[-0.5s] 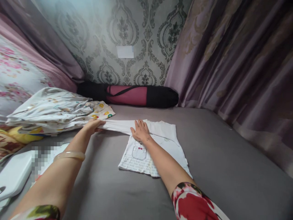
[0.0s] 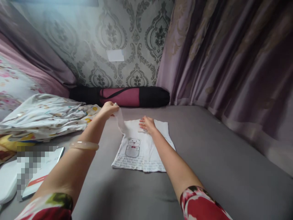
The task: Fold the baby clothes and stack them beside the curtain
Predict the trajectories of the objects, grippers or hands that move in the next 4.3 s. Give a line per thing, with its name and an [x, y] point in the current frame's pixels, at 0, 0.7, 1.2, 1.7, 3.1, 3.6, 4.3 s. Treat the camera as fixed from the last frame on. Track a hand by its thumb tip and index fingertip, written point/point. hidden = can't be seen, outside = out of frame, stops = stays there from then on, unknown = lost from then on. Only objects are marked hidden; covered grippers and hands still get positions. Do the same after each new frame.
left hand: [119, 109]/[118, 109] [132, 126]/[134, 121] [137, 127]/[134, 123] [137, 128]/[134, 122] [121, 130]/[121, 127] [122, 131]/[121, 126] [125, 160]/[132, 149]
right hand: [144, 117]/[140, 117] [154, 123]/[153, 119] [154, 125]/[152, 121] [143, 127]/[143, 124] [126, 123]/[128, 118] [141, 126]/[144, 122] [171, 168]/[165, 156]

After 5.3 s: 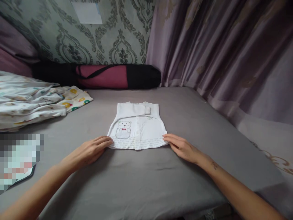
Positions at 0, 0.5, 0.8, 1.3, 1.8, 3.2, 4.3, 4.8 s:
white baby shirt with bear print: [138, 126] [138, 126] [138, 126] [138, 113] stops
left hand: [104, 148]/[115, 144] [105, 144]/[116, 140] [109, 136]/[115, 132] [116, 110]/[118, 108] [119, 106]/[118, 107] [133, 113]/[131, 107] [138, 111]/[135, 105] [134, 111]/[130, 105]
right hand: [172, 144]/[161, 140] [171, 142]/[161, 138] [169, 139]/[161, 137] [162, 110]/[159, 108] [158, 106]/[159, 104] [137, 108]/[137, 103] [143, 110]/[142, 105] [147, 108]/[149, 105]

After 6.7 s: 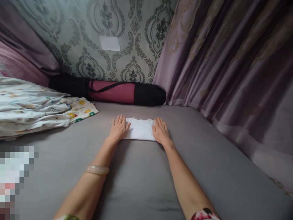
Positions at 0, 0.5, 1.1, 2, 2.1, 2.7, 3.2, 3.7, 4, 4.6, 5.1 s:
left hand: [130, 124]/[125, 118] [136, 128]/[135, 123] [126, 124]/[128, 120] [115, 121]/[117, 116] [116, 120]/[118, 116] [136, 127]/[137, 122] [135, 126]/[133, 121] [132, 125]/[130, 120] [128, 122]/[127, 119] [126, 122]/[127, 119] [127, 116]/[126, 116]
right hand: [153, 126]/[155, 120] [145, 128]/[146, 123] [135, 126]/[137, 120] [116, 129]/[120, 120] [116, 129]/[120, 120] [138, 128]/[139, 122] [146, 127]/[147, 121] [151, 125]/[152, 121] [157, 124]/[157, 121] [158, 124]/[158, 122] [163, 119]/[163, 119]

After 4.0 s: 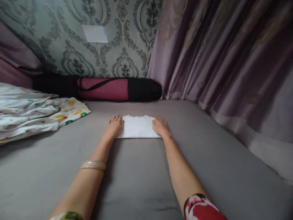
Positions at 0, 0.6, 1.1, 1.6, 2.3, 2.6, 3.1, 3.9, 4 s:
white baby shirt with bear print: [138, 127] [138, 127] [137, 123] [141, 127] [141, 130] [139, 140] [138, 150] stops
left hand: [123, 121]/[122, 117] [120, 120]/[122, 118] [119, 115]/[119, 114] [120, 126]/[121, 125] [119, 131]/[121, 130] [113, 148]/[119, 146] [106, 162]/[115, 161] [138, 162]/[136, 139] [136, 164]/[135, 138]
right hand: [154, 120]/[154, 117] [155, 120]/[155, 118] [159, 115]/[159, 114] [165, 128]/[162, 127] [166, 132]/[161, 132] [166, 144]/[160, 145] [171, 157]/[161, 157] [137, 152]/[136, 137] [136, 153]/[137, 137]

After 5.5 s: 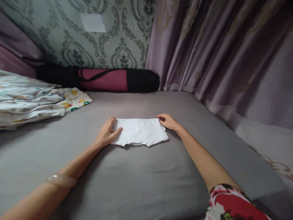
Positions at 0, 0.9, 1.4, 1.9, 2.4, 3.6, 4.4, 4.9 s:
left hand: [121, 128]/[118, 119] [121, 128]/[119, 122] [134, 130]/[135, 123] [138, 133]/[136, 123] [131, 136]/[126, 123] [107, 126]/[111, 123] [107, 126]/[110, 123] [134, 131]/[134, 123]
right hand: [159, 121]/[156, 118] [160, 118]/[158, 120] [144, 126]/[142, 119] [140, 131]/[138, 122] unknown

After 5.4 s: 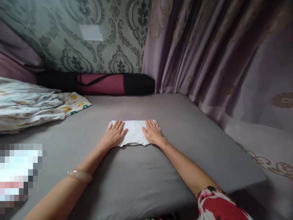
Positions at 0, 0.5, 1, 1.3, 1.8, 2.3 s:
white baby shirt with bear print: [133, 133] [133, 133] [131, 133] [131, 133] [167, 127] [207, 127]
left hand: [126, 130]/[124, 123] [112, 125]/[109, 122] [117, 129]/[110, 132] [118, 127]/[112, 126] [161, 116]/[156, 114] [197, 122]/[194, 120]
right hand: [143, 128]/[146, 121] [159, 122]/[158, 119] [153, 128]/[155, 135] [153, 132]/[153, 128] [188, 130]/[186, 126] [231, 126]/[226, 121]

